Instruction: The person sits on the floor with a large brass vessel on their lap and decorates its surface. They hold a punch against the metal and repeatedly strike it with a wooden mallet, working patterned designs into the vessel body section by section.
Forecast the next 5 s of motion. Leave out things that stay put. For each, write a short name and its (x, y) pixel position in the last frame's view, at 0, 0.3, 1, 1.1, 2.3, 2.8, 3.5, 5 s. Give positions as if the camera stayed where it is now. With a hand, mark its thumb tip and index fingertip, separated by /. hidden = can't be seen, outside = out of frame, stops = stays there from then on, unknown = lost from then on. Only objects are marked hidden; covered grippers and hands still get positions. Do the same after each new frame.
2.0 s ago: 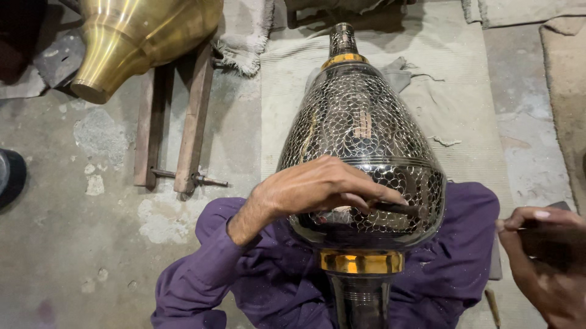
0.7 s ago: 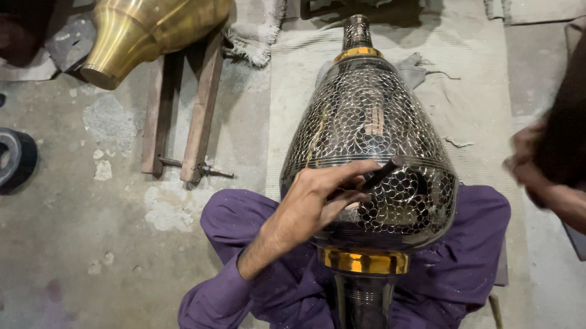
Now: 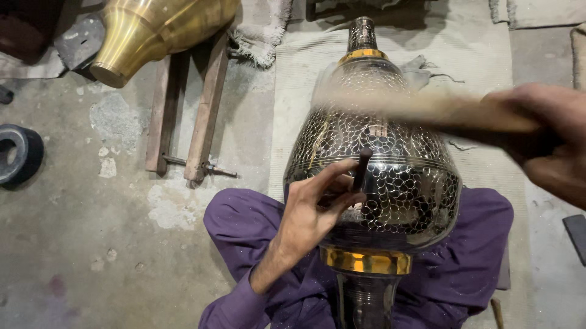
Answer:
dark metal punch: (361, 170) (348, 160) (341, 158) (342, 163) (397, 188) (411, 216) (414, 209) (384, 181)
flat wooden mallet: (430, 111) (445, 113) (387, 72) (382, 119) (468, 178) (487, 233) (485, 214) (486, 175)
left hand: (357, 198)/(357, 162) (356, 184)/(348, 149) (356, 181)/(339, 145) (357, 181)/(339, 147) (382, 202)/(410, 176) (376, 204)/(415, 205) (380, 204)/(421, 198) (373, 202)/(398, 170)
right hand: (504, 145)/(494, 113) (512, 142)/(497, 105) (469, 117)/(428, 62) (465, 108)/(417, 76) (524, 209)/(524, 177) (512, 250)/(527, 232) (500, 256)/(523, 219) (524, 213)/(519, 185)

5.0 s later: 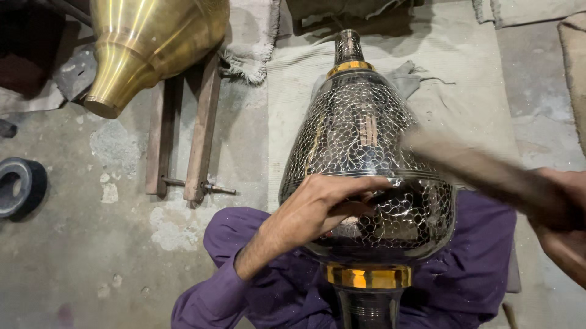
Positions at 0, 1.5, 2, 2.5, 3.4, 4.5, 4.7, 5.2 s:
dark metal punch: (380, 192) (336, 175) (326, 179) (328, 179) (355, 168) (409, 194) (411, 195) (411, 218)
flat wooden mallet: (485, 175) (389, 85) (351, 101) (337, 104) (412, 111) (481, 199) (491, 188) (465, 227)
left hand: (371, 214)/(393, 180) (351, 196)/(334, 164) (350, 198)/(326, 172) (353, 195)/(329, 172) (360, 192)/(351, 158) (378, 206)/(415, 185) (380, 209)/(415, 189) (372, 204)/(411, 209)
right hand: (527, 213)/(519, 184) (476, 125)/(429, 71) (430, 117)/(384, 78) (449, 108)/(398, 67) (482, 141)/(443, 107) (501, 243)/(516, 213) (488, 255)/(528, 220) (476, 267)/(493, 259)

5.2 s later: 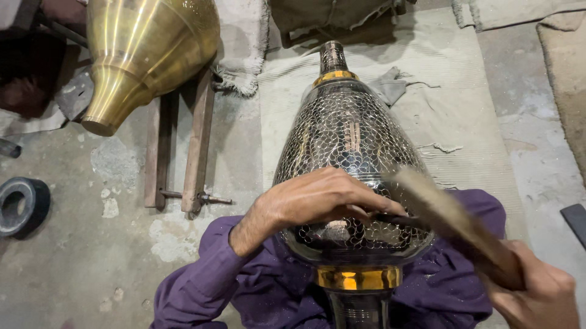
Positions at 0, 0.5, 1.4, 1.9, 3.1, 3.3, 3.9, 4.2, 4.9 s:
dark metal punch: (398, 219) (397, 216) (381, 197) (327, 174) (339, 171) (340, 171) (345, 178) (349, 178) (364, 185)
flat wooden mallet: (458, 227) (451, 222) (505, 224) (514, 106) (368, 116) (355, 103) (384, 144) (405, 115) (451, 142)
left hand: (361, 207)/(398, 211) (360, 207)/(398, 205) (359, 211)/(382, 187) (342, 193)/(327, 164) (339, 196)/(333, 161) (340, 197)/(334, 163) (349, 202)/(339, 170) (349, 204)/(348, 173) (355, 209)/(360, 174)
right hand: (471, 266)/(487, 257) (464, 264)/(479, 252) (468, 247)/(483, 236) (488, 189)/(499, 152) (454, 144)/(411, 106) (452, 138)/(412, 93) (485, 159)/(437, 125) (483, 160)/(454, 107) (500, 190)/(485, 138)

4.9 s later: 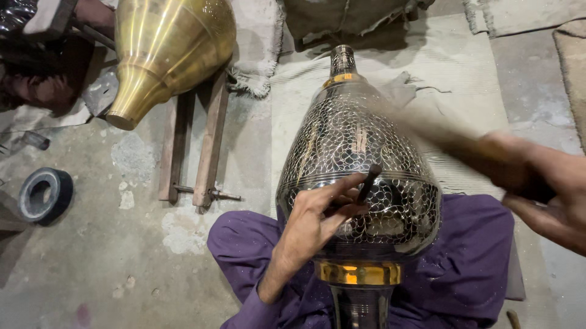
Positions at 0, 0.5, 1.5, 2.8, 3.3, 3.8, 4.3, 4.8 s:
dark metal punch: (368, 185) (382, 195) (341, 177) (363, 182) (380, 195) (352, 159) (390, 184) (391, 192)
flat wooden mallet: (458, 146) (499, 178) (368, 138) (439, 97) (522, 144) (475, 167) (473, 166) (539, 182)
left hand: (358, 209)/(364, 174) (363, 218)/(380, 183) (350, 196)/(339, 167) (359, 206)/(360, 172) (364, 217)/(378, 184) (351, 188)/(353, 147) (362, 200)/(395, 175) (365, 196)/(397, 186)
right hand: (506, 195)/(491, 142) (506, 217)/(503, 170) (452, 133)/(404, 112) (494, 166)/(473, 116) (496, 193)/(497, 157) (506, 216)/(508, 176) (500, 216)/(514, 174) (502, 206)/(511, 186)

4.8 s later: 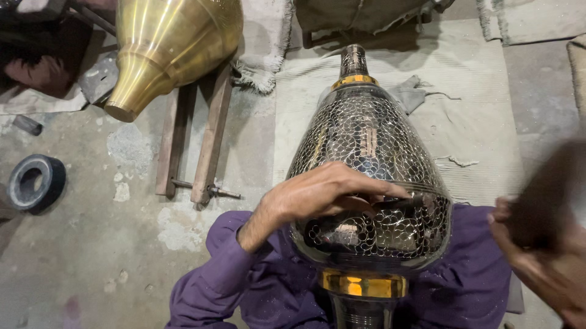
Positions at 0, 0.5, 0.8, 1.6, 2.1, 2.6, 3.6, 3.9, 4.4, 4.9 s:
dark metal punch: (400, 201) (385, 181) (368, 171) (322, 180) (326, 174) (354, 171) (391, 201) (393, 182) (403, 208) (406, 211)
flat wooden mallet: (548, 196) (531, 138) (503, 151) (342, 90) (327, 95) (423, 112) (457, 207) (478, 205) (527, 221) (555, 239)
left hand: (373, 204)/(407, 196) (368, 205)/(386, 170) (358, 195)/(365, 160) (340, 196)/(315, 165) (337, 194)/(321, 163) (357, 198)/(351, 159) (367, 217)/(398, 188) (374, 206)/(396, 171) (374, 195)/(407, 200) (374, 212)/(409, 203)
right hand: (508, 218)/(519, 199) (491, 199)/(502, 175) (503, 186)/(494, 140) (436, 115)/(387, 65) (420, 125)/(383, 79) (470, 160)/(449, 110) (501, 247)/(505, 210) (490, 250)/(504, 212) (503, 251)/(522, 217) (493, 242)/(517, 220)

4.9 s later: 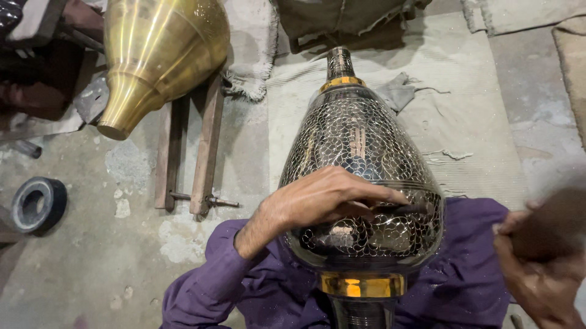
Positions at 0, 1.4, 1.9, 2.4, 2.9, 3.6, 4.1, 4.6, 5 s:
dark metal punch: (400, 208) (334, 170) (361, 173) (371, 179) (388, 195) (398, 164) (423, 193) (428, 210) (423, 195)
flat wooden mallet: (552, 227) (377, 96) (437, 124) (462, 134) (541, 180) (497, 267) (470, 188) (468, 213) (478, 217)
left hand: (369, 211)/(402, 200) (347, 194)/(333, 164) (359, 204)/(358, 163) (359, 202)/(370, 170) (365, 213)/(395, 185) (388, 192)/(403, 152) (395, 202)/(428, 186) (402, 201)/(435, 201) (390, 203)/(423, 184)
right hand: (491, 233)/(513, 210) (466, 108)/(423, 76) (493, 158)/(485, 117) (486, 177)/(490, 142) (481, 225)/(493, 206) (430, 253)/(442, 249) (437, 238)/(443, 232) (460, 242)/(474, 232) (456, 237)/(470, 211)

